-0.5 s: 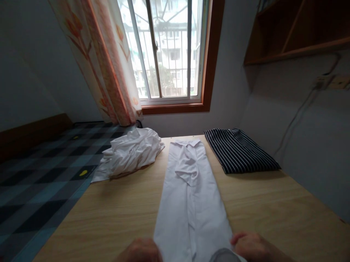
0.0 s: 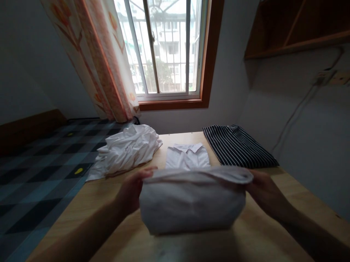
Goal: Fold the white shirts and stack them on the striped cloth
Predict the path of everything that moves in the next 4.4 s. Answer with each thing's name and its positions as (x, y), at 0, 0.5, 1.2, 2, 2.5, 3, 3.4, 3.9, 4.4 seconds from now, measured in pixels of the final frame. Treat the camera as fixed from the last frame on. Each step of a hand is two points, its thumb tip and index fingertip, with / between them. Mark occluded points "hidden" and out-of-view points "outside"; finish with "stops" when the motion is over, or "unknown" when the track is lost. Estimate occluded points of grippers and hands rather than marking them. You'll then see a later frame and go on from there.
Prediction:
white shirt: (191, 193) (191, 170) (190, 167) (192, 166) (186, 168) (189, 167) (191, 164) (190, 164) (189, 171)
right hand: (237, 180)/(228, 182) (203, 143)/(202, 145) (213, 150)/(215, 147) (203, 144)/(207, 136) (182, 143)/(182, 143) (191, 150)/(200, 144) (203, 173)/(207, 160) (209, 165)/(208, 161) (200, 163)/(197, 158)

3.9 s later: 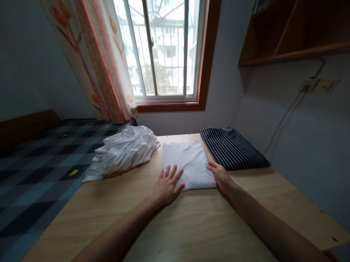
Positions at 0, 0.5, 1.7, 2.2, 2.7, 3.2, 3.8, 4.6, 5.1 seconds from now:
white shirt: (187, 165) (186, 171) (231, 144) (233, 145) (230, 146) (233, 148) stops
white shirt: (126, 149) (126, 149) (126, 149) (126, 149) (126, 149) (126, 149) (134, 147) (194, 183) (187, 188)
right hand: (206, 166)/(204, 162) (197, 164)/(194, 159) (228, 138)/(228, 131) (207, 147)/(206, 140) (224, 146)/(223, 140) (232, 154)/(233, 148) (237, 155)/(236, 151) (229, 160)/(227, 155) (214, 171)/(212, 169)

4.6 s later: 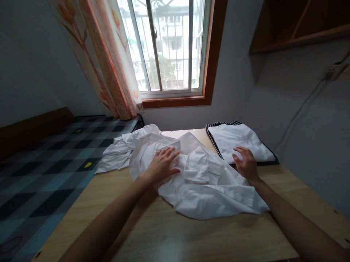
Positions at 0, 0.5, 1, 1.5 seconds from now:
white shirt: (197, 177) (190, 181) (203, 163) (197, 165)
left hand: (179, 170)/(180, 154) (164, 156)/(165, 156) (133, 131)/(130, 134) (152, 149)/(148, 146)
right hand: (234, 155)/(232, 150) (218, 166)/(216, 164) (280, 138)/(283, 139) (207, 163)/(210, 149)

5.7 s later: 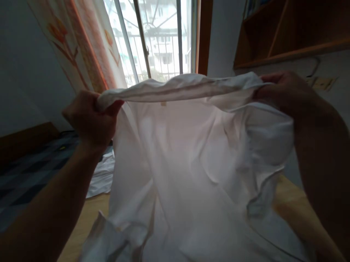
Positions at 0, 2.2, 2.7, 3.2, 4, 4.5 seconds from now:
white shirt: (186, 171) (170, 202) (174, 197) (170, 195) (171, 196) (171, 199)
left hand: (126, 103)/(101, 104) (175, 163)/(172, 162) (187, 146)/(186, 140) (168, 159)/(165, 150) (186, 160)/(183, 153) (186, 160)/(183, 153)
right hand: (251, 93)/(248, 92) outside/(181, 246) unknown

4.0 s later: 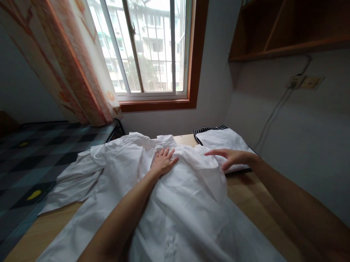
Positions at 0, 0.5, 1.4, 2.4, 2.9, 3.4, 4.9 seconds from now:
white shirt: (161, 200) (161, 203) (153, 199) (166, 210) (172, 221) (184, 222) (167, 210)
left hand: (178, 159)/(174, 150) (178, 159)/(175, 150) (127, 150)/(119, 148) (108, 208)/(108, 205) (81, 141)/(91, 138) outside (149, 156)/(147, 143)
right hand: (221, 173)/(205, 158) (251, 148)/(251, 145) (170, 145)/(176, 144) (183, 167)/(180, 157) (186, 176)/(183, 166) (185, 198)/(180, 183) (160, 155)/(159, 156)

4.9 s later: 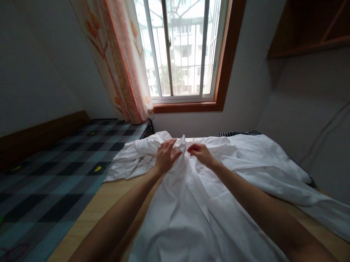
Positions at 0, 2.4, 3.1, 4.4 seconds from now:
white shirt: (191, 200) (196, 199) (195, 196) (197, 186)
left hand: (178, 150)/(177, 138) (189, 158)/(179, 149) (173, 155)/(168, 145) (180, 134)/(180, 135)
right hand: (187, 151)/(186, 152) (199, 190)/(199, 191) (259, 228)/(264, 234) unknown

